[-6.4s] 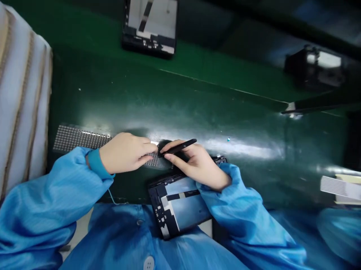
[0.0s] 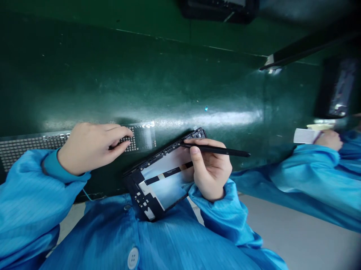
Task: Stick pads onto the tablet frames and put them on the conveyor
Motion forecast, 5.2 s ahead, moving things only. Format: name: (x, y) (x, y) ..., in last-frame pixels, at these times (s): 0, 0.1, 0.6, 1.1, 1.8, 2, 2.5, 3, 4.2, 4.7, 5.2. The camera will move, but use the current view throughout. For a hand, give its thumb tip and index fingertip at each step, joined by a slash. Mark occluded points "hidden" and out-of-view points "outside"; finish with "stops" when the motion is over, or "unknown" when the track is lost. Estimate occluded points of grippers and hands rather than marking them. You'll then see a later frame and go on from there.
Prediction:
black tablet frame with silver panel: (168, 175) (168, 175) (168, 175) (168, 175) (168, 175) (168, 175) (177, 176) (173, 174) outside stops
black tablet frame with silver panel: (220, 9) (220, 9) (220, 9) (220, 9) (220, 9) (220, 9) (220, 9) (220, 9) hidden (129, 49) (179, 185)
black tweezers: (215, 150) (215, 150) (215, 149) (220, 150) (154, 138) (205, 138) (238, 189) (239, 193) hidden (180, 115) (303, 185)
left hand: (125, 138)/(128, 138) (125, 138)/(128, 138) (125, 139)/(129, 138) (125, 141)/(128, 138) (125, 139)/(127, 138) (129, 144)/(131, 140) (154, 180)/(140, 154) (157, 184)/(140, 155) (115, 149)/(124, 147) (124, 55)/(133, 74) (151, 180)/(155, 160)
right hand: (191, 147)/(194, 142) (190, 147)/(192, 142) (191, 145)/(194, 142) (184, 145)/(185, 138) (139, 146)/(137, 145) (185, 148)/(179, 142) (218, 184)/(219, 182) (213, 184)/(217, 183) unknown

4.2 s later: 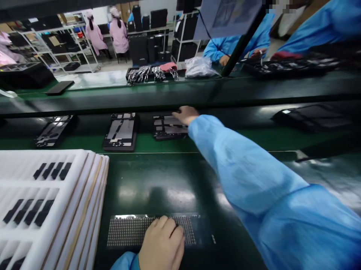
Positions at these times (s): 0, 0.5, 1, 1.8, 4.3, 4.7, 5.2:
black tablet frame with silver panel: hidden (192, 168) outside outside stops
black tweezers: hidden (242, 222) outside (208, 204) (268, 265) outside outside
left hand: (181, 235)/(188, 234) (195, 179)/(192, 176) outside/(228, 264) (186, 217)/(184, 216) (187, 221)/(189, 220) stops

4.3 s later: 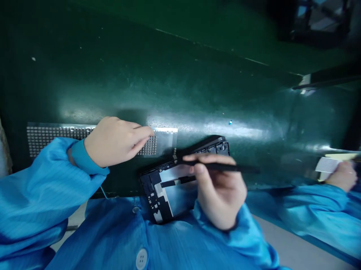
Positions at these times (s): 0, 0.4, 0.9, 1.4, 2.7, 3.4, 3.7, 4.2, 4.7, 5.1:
black tweezers: (219, 167) (205, 184) (194, 181) (198, 182) (194, 191) (184, 124) (183, 125) (243, 163) (253, 154) (184, 125)
right hand: (192, 160)/(195, 155) (181, 175)/(186, 173) (174, 178)/(172, 175) (176, 176)/(175, 176) (175, 185)/(176, 184) (167, 134)/(163, 128) (165, 131)/(161, 129) (221, 158)/(222, 156) (203, 152)/(201, 144) (164, 134)/(160, 131)

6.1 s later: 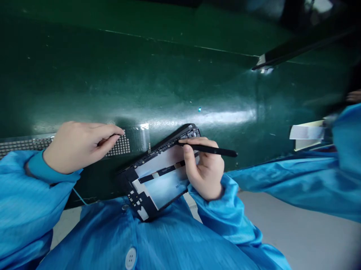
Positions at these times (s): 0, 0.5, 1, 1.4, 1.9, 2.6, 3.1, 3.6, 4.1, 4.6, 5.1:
black tablet frame with silver panel: (162, 173) (162, 173) (162, 173) (166, 171) (164, 169) (184, 173) outside outside stops
black tablet frame with silver panel: (161, 3) (161, 3) (161, 3) (161, 3) (161, 3) (161, 3) (161, 3) (161, 103) (161, 182) (148, 172) (148, 172)
black tweezers: (208, 149) (147, 125) (184, 121) (237, 182) (234, 188) hidden hidden hidden (280, 192) (142, 128) (143, 128)
left hand: (117, 135)/(120, 136) (115, 135)/(123, 135) (115, 136)/(121, 134) (146, 179)/(139, 151) (155, 187)/(134, 150) (174, 190)/(161, 157) (106, 169)/(103, 147) (63, 49)/(92, 71) (152, 184)/(148, 167) (120, 141)/(119, 143) (121, 142)/(120, 143)
right hand: (185, 146)/(185, 143) (132, 135)/(129, 132) (171, 132)/(166, 129) (219, 178)/(219, 178) (214, 182)/(216, 181) (193, 201)/(203, 181) outside unknown

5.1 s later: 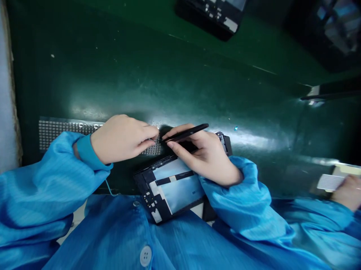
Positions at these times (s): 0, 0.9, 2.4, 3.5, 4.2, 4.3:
black tweezers: (185, 133) (190, 179) (200, 178) (252, 147) (245, 155) (204, 149)
right hand: (168, 143)/(163, 139) (164, 175)/(165, 172) (172, 172)/(174, 170) (215, 146)/(215, 142) (199, 151)/(201, 145) (182, 152)/(182, 148)

